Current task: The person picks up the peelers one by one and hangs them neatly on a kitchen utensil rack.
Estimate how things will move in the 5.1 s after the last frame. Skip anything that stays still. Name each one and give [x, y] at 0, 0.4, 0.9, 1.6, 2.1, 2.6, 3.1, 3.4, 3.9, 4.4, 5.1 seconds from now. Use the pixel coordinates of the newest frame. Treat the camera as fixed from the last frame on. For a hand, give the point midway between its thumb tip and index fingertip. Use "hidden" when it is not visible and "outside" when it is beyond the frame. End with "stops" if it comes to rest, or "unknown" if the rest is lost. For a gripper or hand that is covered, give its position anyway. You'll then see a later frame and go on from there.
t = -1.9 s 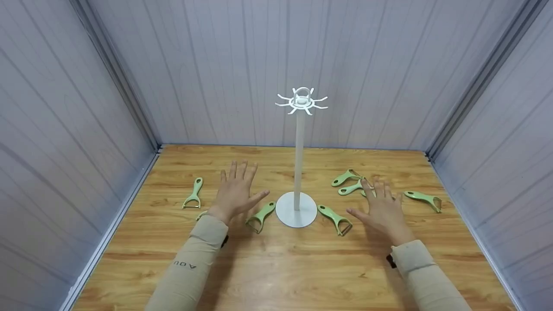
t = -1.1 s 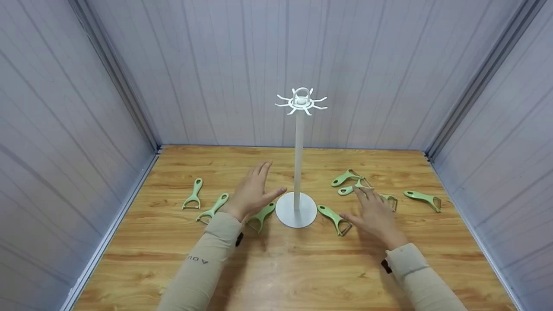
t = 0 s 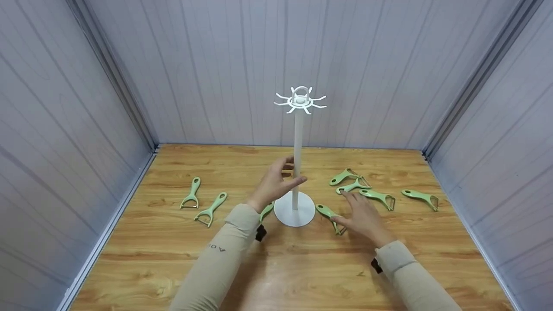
green Y-shaped peeler: [329, 214] [329, 214] [329, 214] [328, 213] [328, 213] [329, 211] [332, 201] [331, 193] [331, 183] [332, 174] [334, 159]
right hand: [333, 202] [332, 202] [329, 203] [325, 206] [322, 210] [323, 208] [326, 197] [326, 190] [325, 181] [327, 172] [329, 157]

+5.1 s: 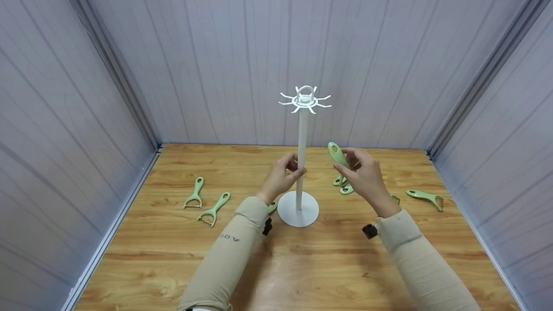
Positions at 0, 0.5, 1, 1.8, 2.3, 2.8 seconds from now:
green Y-shaped peeler: [340, 159] [342, 150] [343, 139] [342, 122] [338, 118] [330, 121]
right hand: [333, 157] [335, 148] [335, 137] [337, 119] [331, 115] [324, 117]

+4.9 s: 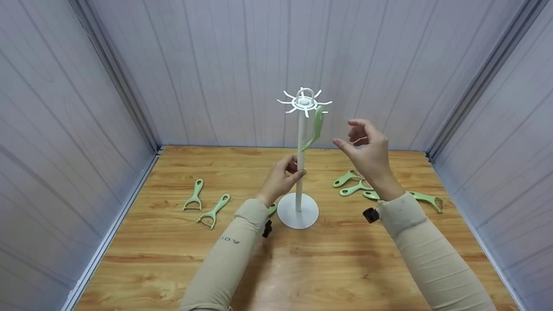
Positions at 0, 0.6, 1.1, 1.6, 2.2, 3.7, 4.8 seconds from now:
right hand: [338, 131] [353, 137] [363, 142] [369, 149] [372, 155] [375, 178] [374, 193]

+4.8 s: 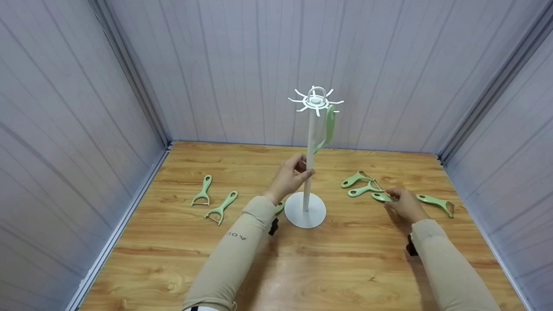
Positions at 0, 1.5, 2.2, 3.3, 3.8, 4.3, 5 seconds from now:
green Y-shaped peeler: [388, 199] [384, 191] [381, 187] [372, 170] [369, 157] [367, 147] [364, 138]
right hand: [383, 195] [381, 190] [377, 184] [367, 167] [365, 155] [363, 146] [360, 137]

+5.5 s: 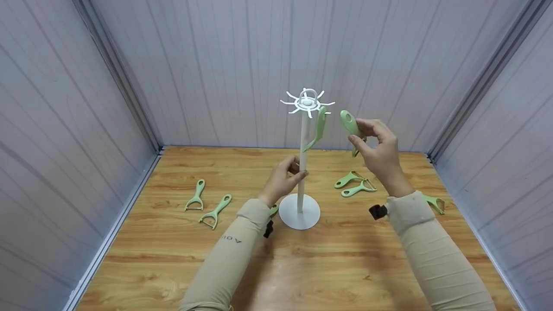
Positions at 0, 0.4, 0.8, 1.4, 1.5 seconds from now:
green Y-shaped peeler: [353, 129] [352, 123] [347, 117] [338, 113] [338, 114]
right hand: [348, 128] [347, 122] [342, 116] [334, 112] [333, 112]

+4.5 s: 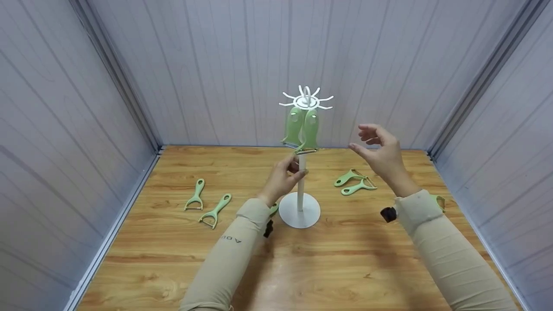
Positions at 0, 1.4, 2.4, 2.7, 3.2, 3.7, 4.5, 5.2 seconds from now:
green Y-shaped peeler: [358, 187] [358, 187] [358, 187] [357, 187] [355, 187] [352, 192] [347, 198] [346, 195]
right hand: [351, 136] [351, 163] [352, 181] [351, 183] [351, 186] [349, 190] [346, 200] [343, 197]

